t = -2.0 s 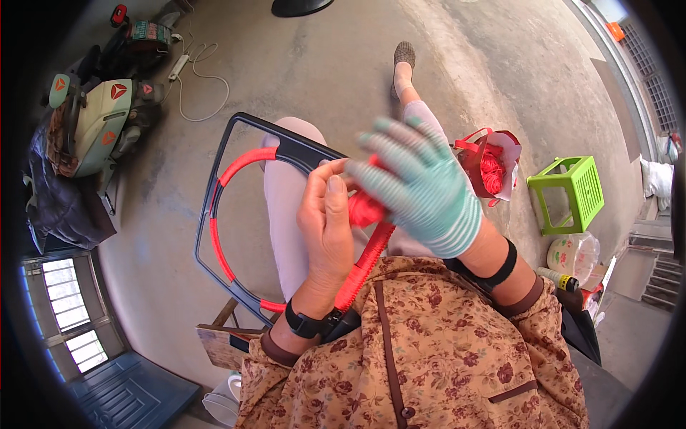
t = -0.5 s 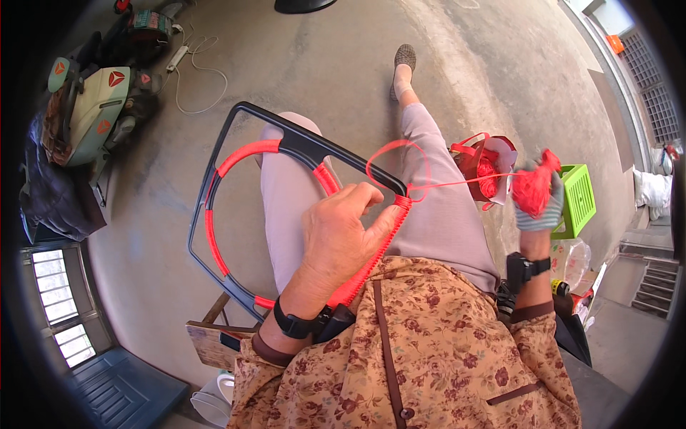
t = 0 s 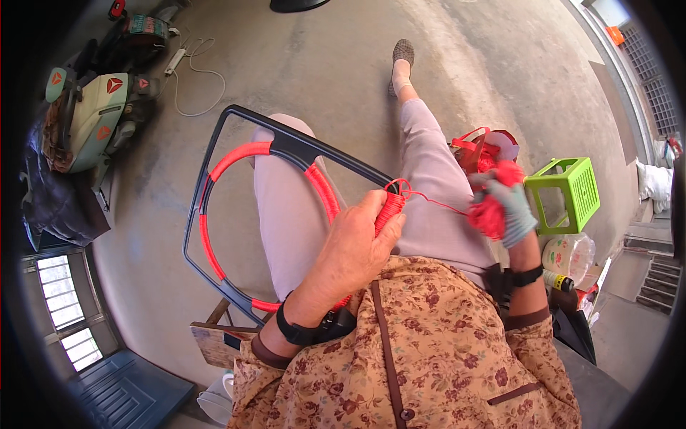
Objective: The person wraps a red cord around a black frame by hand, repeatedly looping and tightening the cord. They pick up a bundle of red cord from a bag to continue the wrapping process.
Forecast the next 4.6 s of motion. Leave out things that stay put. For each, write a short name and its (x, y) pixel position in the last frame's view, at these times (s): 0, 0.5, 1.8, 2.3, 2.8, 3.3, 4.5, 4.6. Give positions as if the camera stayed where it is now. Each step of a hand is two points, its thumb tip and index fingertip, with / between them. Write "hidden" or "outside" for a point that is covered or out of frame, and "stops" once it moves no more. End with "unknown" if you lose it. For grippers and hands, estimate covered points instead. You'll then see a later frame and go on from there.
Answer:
bundle of red cord: (494, 201) (437, 209) (411, 258) (351, 204) (443, 183) (524, 193) (425, 206) (424, 207)
left hand: (396, 215)/(386, 206) (393, 197)/(403, 206) (386, 197)/(375, 194) (365, 193)/(347, 190) (395, 206)/(377, 207) (393, 205)/(388, 206) (381, 183)/(393, 188) (381, 183)/(393, 189)
right hand: (488, 183)/(481, 181) (419, 210)/(417, 193) (413, 272)/(403, 239) (401, 171)/(409, 127) (443, 189)/(446, 173) (523, 175)/(523, 175) (399, 202)/(395, 187) (397, 205)/(392, 194)

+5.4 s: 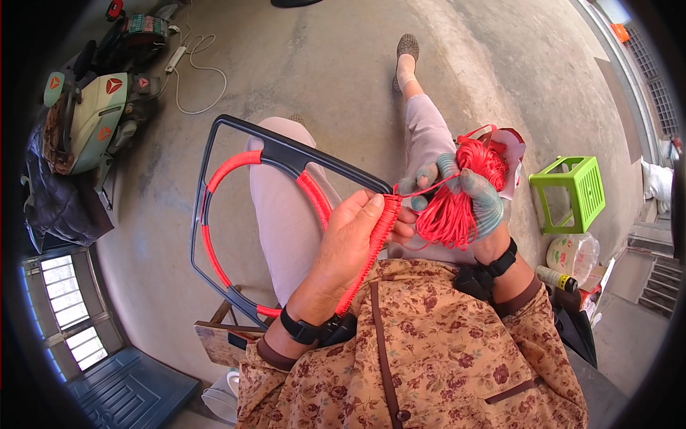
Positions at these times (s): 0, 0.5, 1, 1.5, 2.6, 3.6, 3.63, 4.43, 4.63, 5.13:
bundle of red cord: (461, 198) (462, 197) (471, 182) (342, 156) (525, 166) (432, 200) (432, 200) (450, 206) (448, 203) (486, 188)
left hand: (379, 192)/(399, 206) (390, 199)/(395, 196) (399, 213)/(386, 208) (339, 181)/(326, 163) (375, 206)/(359, 202) (389, 198)/(398, 210) (389, 198)/(398, 210) (394, 201)/(403, 211) (396, 200)/(402, 211) (379, 188)/(396, 204)
right hand: (466, 174)/(450, 179) (446, 170)/(451, 185) (472, 145)/(461, 147) (380, 189)/(373, 160) (553, 162)/(534, 141) (406, 205)/(408, 190) (409, 206)/(410, 191) (428, 193)/(427, 199) (422, 197)/(424, 200) (497, 149)/(482, 158)

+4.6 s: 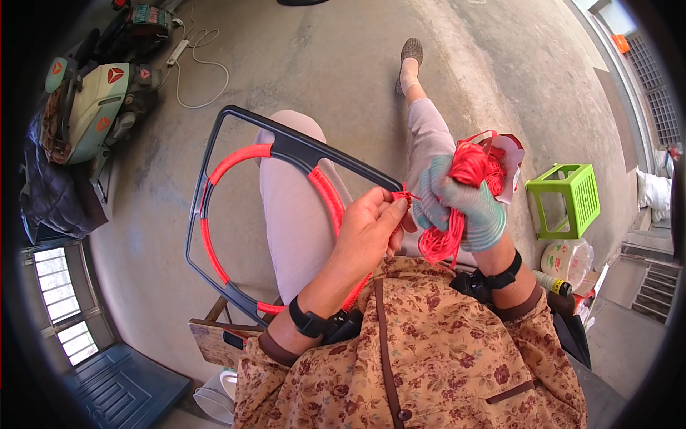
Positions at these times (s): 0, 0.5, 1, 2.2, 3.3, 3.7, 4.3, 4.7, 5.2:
bundle of red cord: (458, 202) (489, 190) (479, 220) (371, 208) (434, 194) (432, 196) (434, 198) (432, 200) (428, 208)
left hand: (404, 198)/(408, 209) (388, 186)/(404, 203) (398, 195)/(405, 206) (385, 209)/(372, 210) (392, 195)/(385, 197) stops
right hand: (434, 194)/(434, 198) (500, 153)/(486, 161) (482, 219)/(470, 203) (410, 204)/(414, 148) (424, 198)/(433, 162) (420, 187)/(426, 159) (430, 194)/(435, 181) (429, 196)/(431, 161) (422, 206)/(429, 186)

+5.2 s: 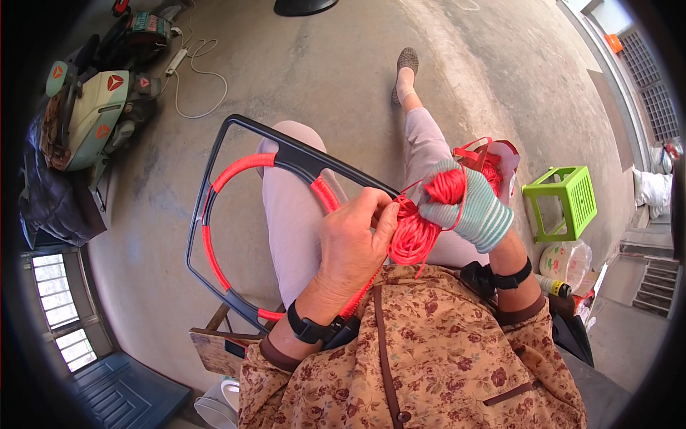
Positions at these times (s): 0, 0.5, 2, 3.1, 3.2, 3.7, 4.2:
bundle of red cord: (427, 214) (429, 217) (413, 222) stops
left hand: (395, 206)/(386, 206) (395, 206)/(385, 208) (410, 221)/(395, 222) (403, 223)/(399, 223) (399, 222)/(397, 222) (396, 220)/(392, 221) (396, 213)/(393, 216)
right hand: (421, 212)/(427, 193) (428, 216)/(428, 193) (403, 218)/(404, 179) (403, 223)/(407, 187) (403, 223)/(406, 186) (400, 220)/(402, 187) (400, 216)/(401, 187)

